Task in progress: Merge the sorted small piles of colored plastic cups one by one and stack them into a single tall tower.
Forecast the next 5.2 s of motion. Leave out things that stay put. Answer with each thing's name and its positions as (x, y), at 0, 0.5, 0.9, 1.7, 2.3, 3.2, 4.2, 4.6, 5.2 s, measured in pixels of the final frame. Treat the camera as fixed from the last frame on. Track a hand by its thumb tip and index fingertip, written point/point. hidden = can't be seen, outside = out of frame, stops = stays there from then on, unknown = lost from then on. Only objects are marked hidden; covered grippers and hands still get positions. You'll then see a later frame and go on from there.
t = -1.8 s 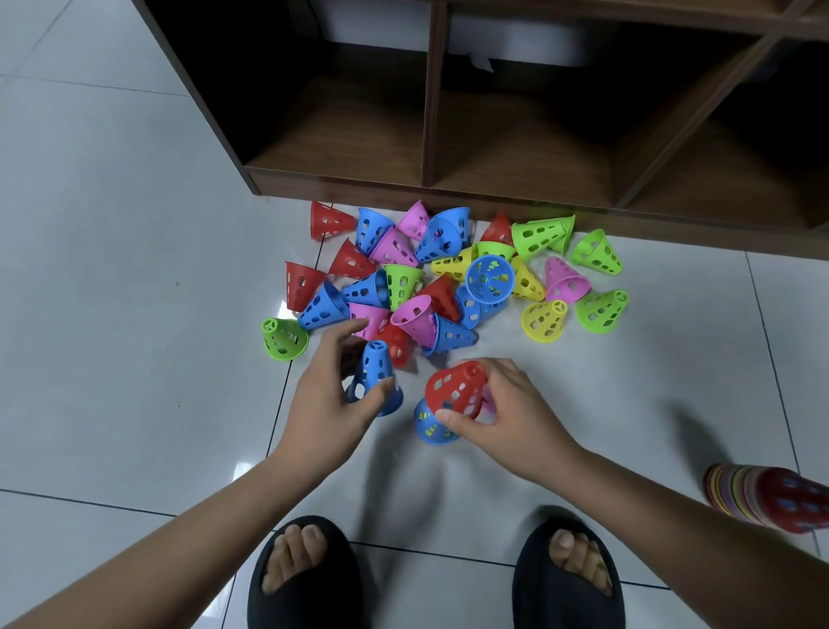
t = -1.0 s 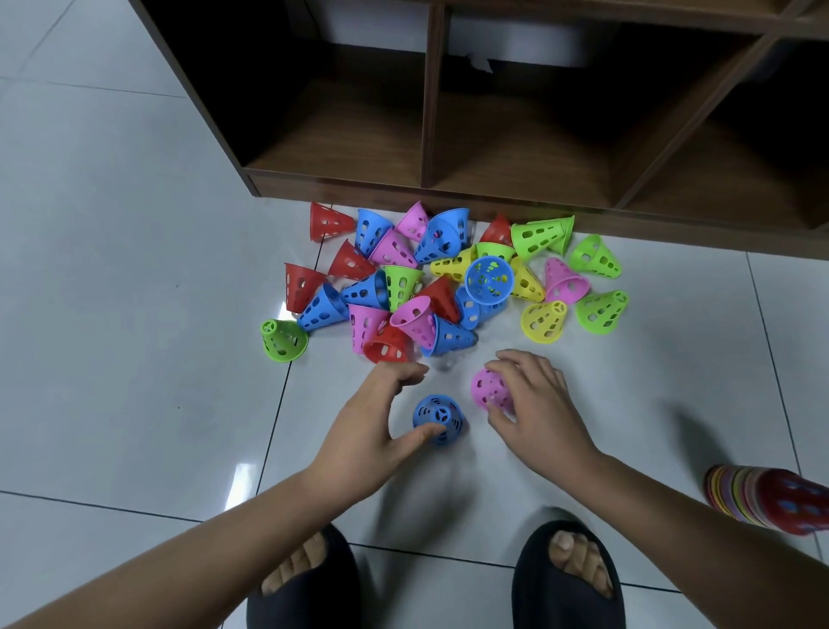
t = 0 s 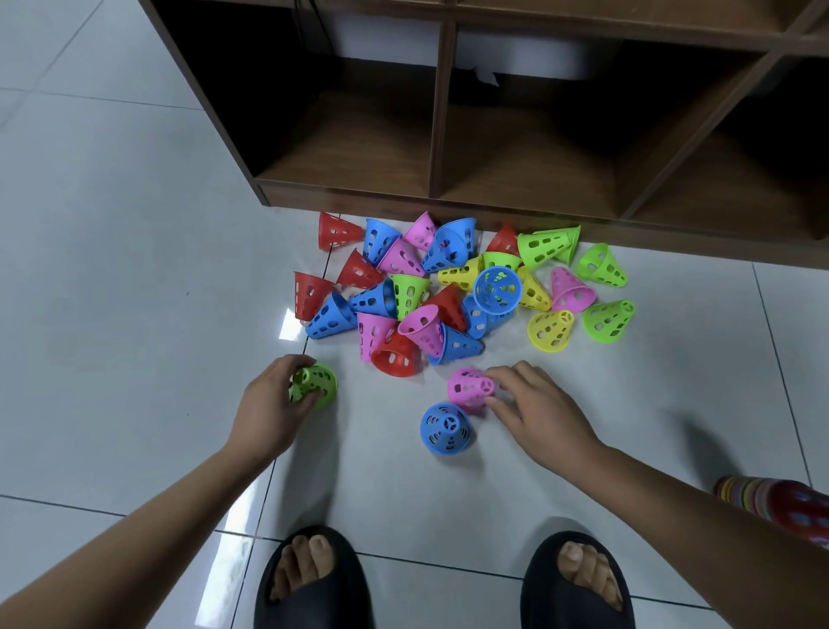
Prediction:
pink plastic cup: (470, 389) (477, 395) (497, 378) (458, 423) (450, 427) (450, 427) hidden hidden hidden
green plastic cup: (313, 385) (379, 384) (453, 411) (432, 428) hidden hidden hidden hidden hidden
yellow plastic cup: (551, 331) (551, 331) (551, 331) (551, 331) (552, 328) (486, 377) (434, 405) hidden hidden
red plastic cup: (311, 293) (311, 293) (311, 293) (311, 293) (314, 288) (299, 310) (453, 345) (447, 377) (429, 384)
left hand: (319, 397)/(313, 367) (382, 395)/(371, 358) (452, 423)/(445, 382) (379, 395)/(369, 359) (311, 309)/(296, 270) (289, 305)/(287, 309) (423, 367)/(422, 375) (419, 398)/(417, 411) (352, 343)/(350, 337)
right hand: (491, 399)/(489, 383) (485, 403)/(475, 371) (505, 372)/(509, 334) (463, 412)/(461, 386) (566, 341)/(562, 312) (499, 386)/(497, 352) (455, 422)/(463, 397) (475, 403)/(478, 382) (608, 326)/(604, 299)

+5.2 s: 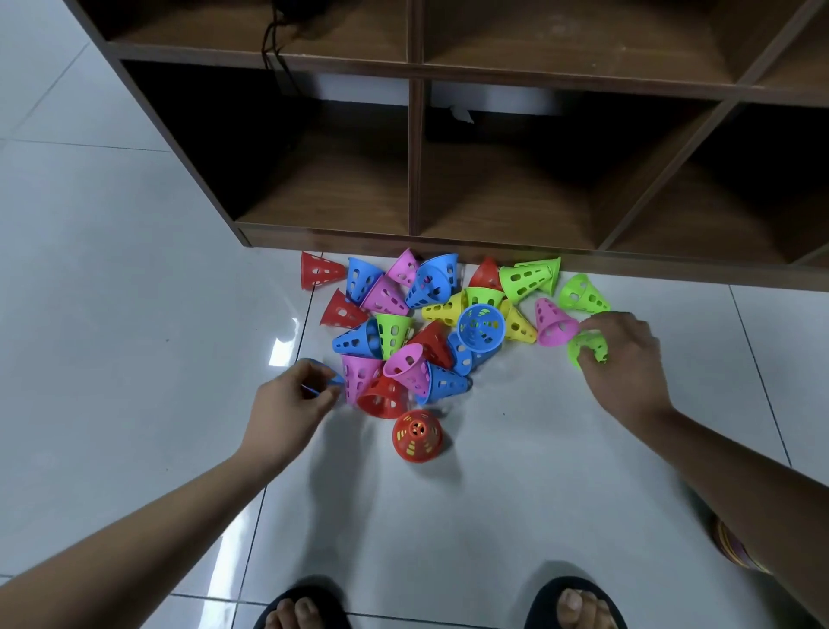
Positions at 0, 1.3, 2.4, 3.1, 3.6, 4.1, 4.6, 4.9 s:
blue plastic cup: (319, 381) (359, 432) (417, 435) (417, 435) (417, 435) hidden hidden hidden
green plastic cup: (588, 346) (421, 429) hidden hidden hidden hidden hidden hidden
pink plastic cup: (360, 376) (360, 376) (362, 378) (322, 407) (331, 381) (406, 398) (434, 419) (417, 435)
blue plastic cup: (481, 328) (481, 328) (495, 327) (494, 405) (466, 403) (425, 438) (409, 447) hidden
left hand: (335, 389)/(333, 383) (359, 459)/(365, 399) (363, 397)/(365, 362) (313, 433)/(319, 389) (350, 397)/(330, 369) (418, 416)/(402, 376) (389, 419)/(392, 396) (381, 427)/(393, 403)
right hand: (592, 359)/(587, 333) (427, 438)/(429, 394) (498, 376)/(482, 351) (515, 420)/(512, 381) (498, 409)/(484, 400) (453, 424)/(447, 418) (474, 408)/(442, 387) (442, 416)/(425, 403)

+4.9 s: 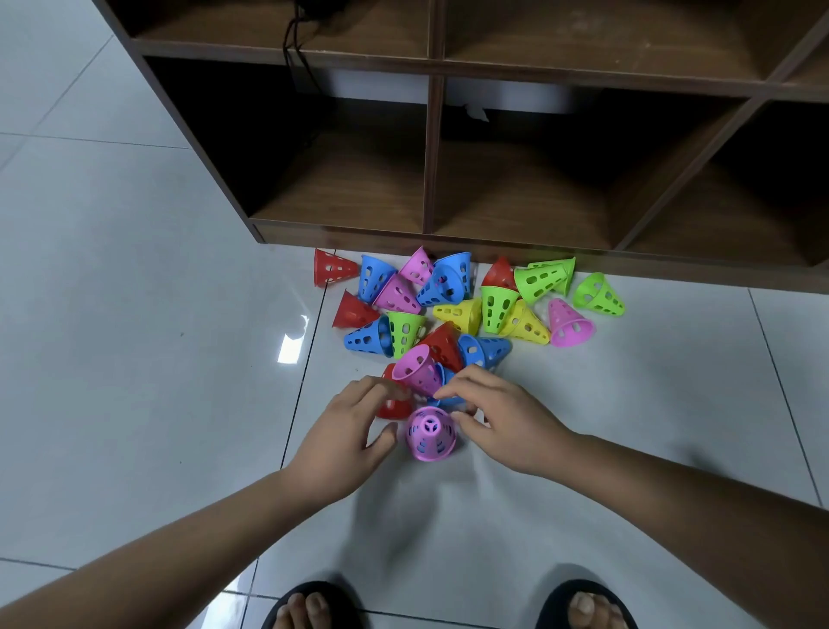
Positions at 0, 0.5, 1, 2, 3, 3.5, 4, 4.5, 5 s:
red plastic cup: (392, 401) (382, 408) (370, 425) (429, 409) (429, 434) (429, 434) (429, 434) (429, 434) hidden
blue plastic cup: (447, 386) (459, 392) (487, 412) (451, 443) hidden hidden hidden hidden hidden
blue plastic cup: (370, 338) (370, 338) (370, 338) (370, 338) (377, 337) (372, 390) (360, 394) (351, 407) (379, 360)
blue plastic cup: (483, 351) (483, 351) (483, 351) (483, 351) (485, 364) (485, 411) (484, 439) (487, 394) (428, 433)
left hand: (395, 425)/(407, 401) (393, 432)/(385, 408) (374, 448)/(367, 400) (430, 422)/(424, 380) (380, 371)/(377, 315) (373, 406)/(373, 374) (372, 392)/(350, 374) (364, 418)/(346, 368) (390, 363)/(374, 331)
right hand: (456, 415)/(439, 402) (502, 421)/(455, 399) (515, 414)/(502, 407) (463, 430)/(455, 429) (499, 375)/(494, 361) (473, 395)/(496, 387) (483, 437)/(495, 397) (476, 402)/(490, 400) (434, 430)/(432, 396)

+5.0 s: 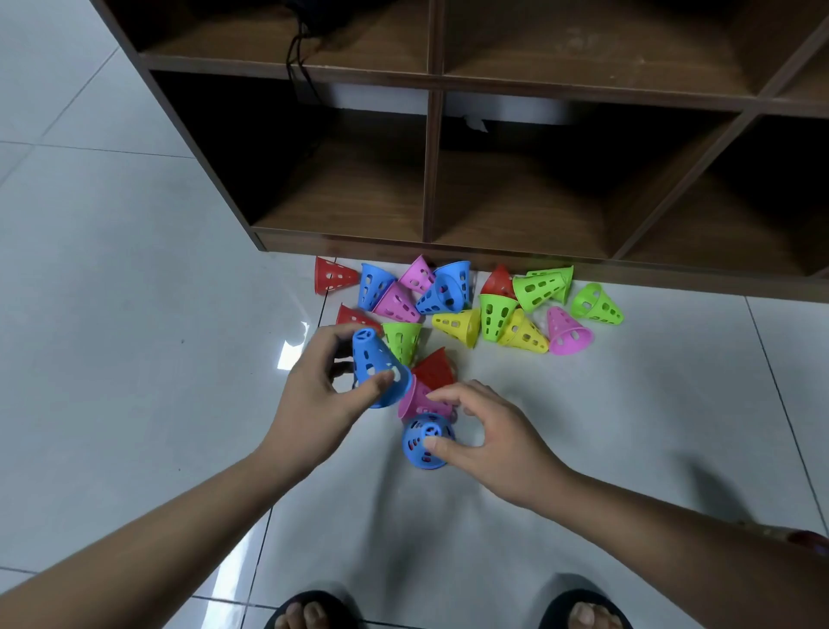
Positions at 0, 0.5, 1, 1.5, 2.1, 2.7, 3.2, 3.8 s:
blue plastic cup: (378, 368) (429, 444) (429, 444) (429, 444) (429, 444) hidden hidden hidden
pink plastic cup: (421, 402) (421, 402) (416, 395) (372, 412) (382, 376) (429, 441) stops
red plastic cup: (435, 370) (437, 373) (451, 389) (466, 389) (434, 415) hidden hidden hidden
red plastic cup: (354, 318) (354, 318) (354, 318) (354, 318) (354, 318) (354, 318) (359, 327) (333, 361)
pink plastic cup: (567, 332) (567, 332) (567, 332) (567, 332) (567, 332) (567, 332) (566, 329) (563, 382)
left hand: (390, 371)/(374, 339) (416, 401)/(423, 389) (391, 428)/(405, 393) (377, 426)/(374, 391) (386, 377)/(377, 349) (419, 422)/(416, 390) (353, 357)/(356, 317) (319, 384)/(321, 345)
right hand: (433, 438)/(431, 404) (472, 374)/(445, 362) (477, 384)/(459, 383) (489, 397)/(489, 394) (463, 416)/(463, 402) (481, 408)/(480, 402) (570, 344)/(566, 318) (558, 405)/(571, 369)

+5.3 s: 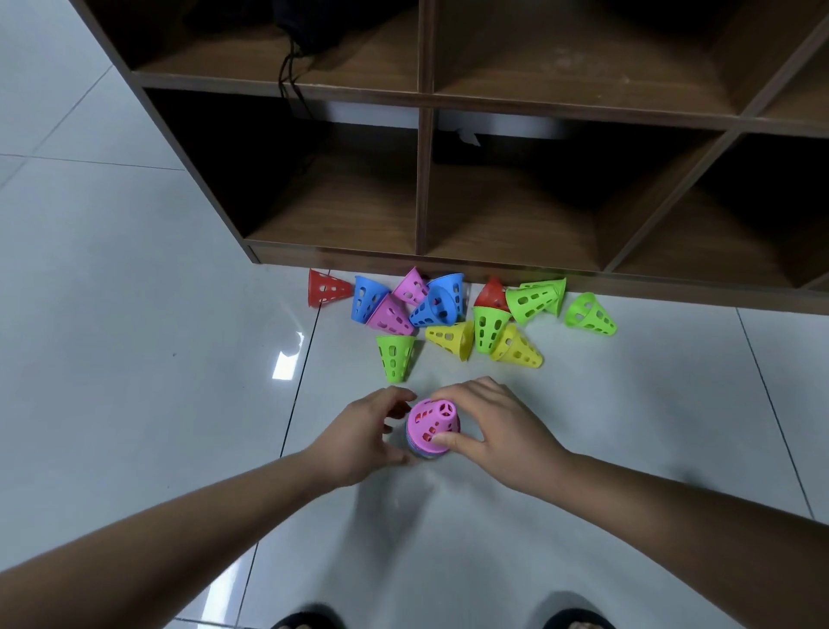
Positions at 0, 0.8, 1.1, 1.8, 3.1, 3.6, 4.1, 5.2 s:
red plastic cup: (328, 289) (337, 286) (326, 307) (407, 342) hidden hidden hidden hidden
green plastic cup: (589, 314) (583, 316) (567, 341) (506, 378) (422, 426) (422, 426) (422, 426) hidden
green plastic cup: (395, 357) (395, 357) (395, 357) (395, 357) (398, 358) (348, 378) (336, 362) (420, 419)
yellow plastic cup: (516, 348) (516, 348) (516, 348) (516, 348) (500, 366) (502, 407) (464, 368) hidden
left hand: (419, 460)/(416, 397) (328, 316)/(328, 269) (326, 322)/(317, 299) (424, 365)/(407, 329) (380, 395)/(399, 345) (348, 398)/(348, 357) (349, 378)/(336, 349) (432, 437)/(425, 381)
right hand: (436, 436)/(433, 401) (582, 346)/(594, 301) (564, 364)/(577, 318) (493, 394)/(508, 321) (514, 393)/(494, 363) (515, 397)/(521, 405) (496, 361)/(486, 373) (488, 390)/(482, 389)

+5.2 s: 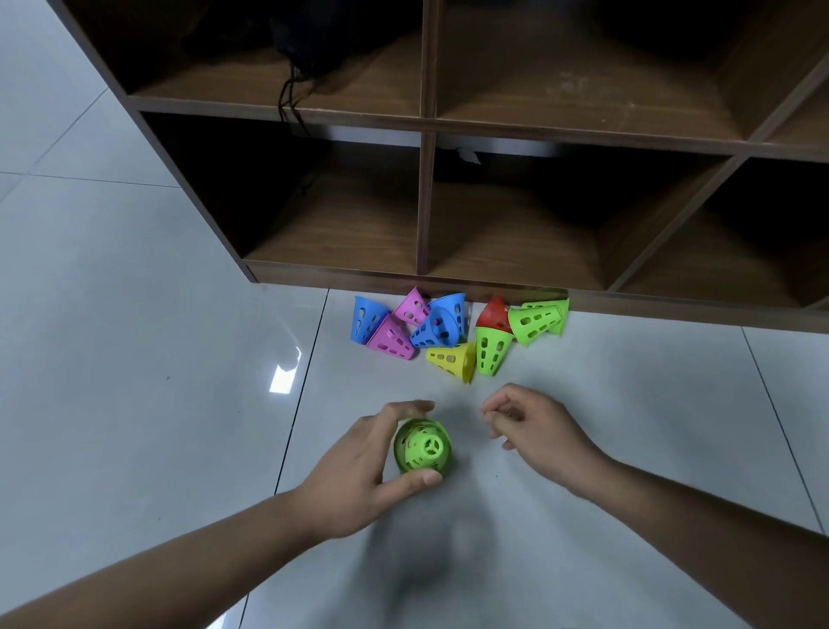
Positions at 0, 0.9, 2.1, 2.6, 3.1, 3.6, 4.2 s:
pink plastic cup: (390, 338) (397, 347) (365, 435) (366, 388) (418, 418) (423, 454) (423, 454)
green plastic cup: (531, 323) (543, 341) (507, 429) (466, 439) (432, 465) hidden hidden
left hand: (435, 471)/(428, 410) (386, 368)/(392, 342) (358, 455)/(369, 415) (380, 407)/(373, 368) (432, 442)/(425, 391) (405, 371)/(406, 357) (369, 327)/(380, 300)
right hand: (492, 417)/(486, 416) (545, 365)/(545, 339) (501, 452)/(500, 405) (460, 470)/(456, 408) (467, 446)/(455, 417) (562, 347)/(563, 337) (547, 337)/(542, 324)

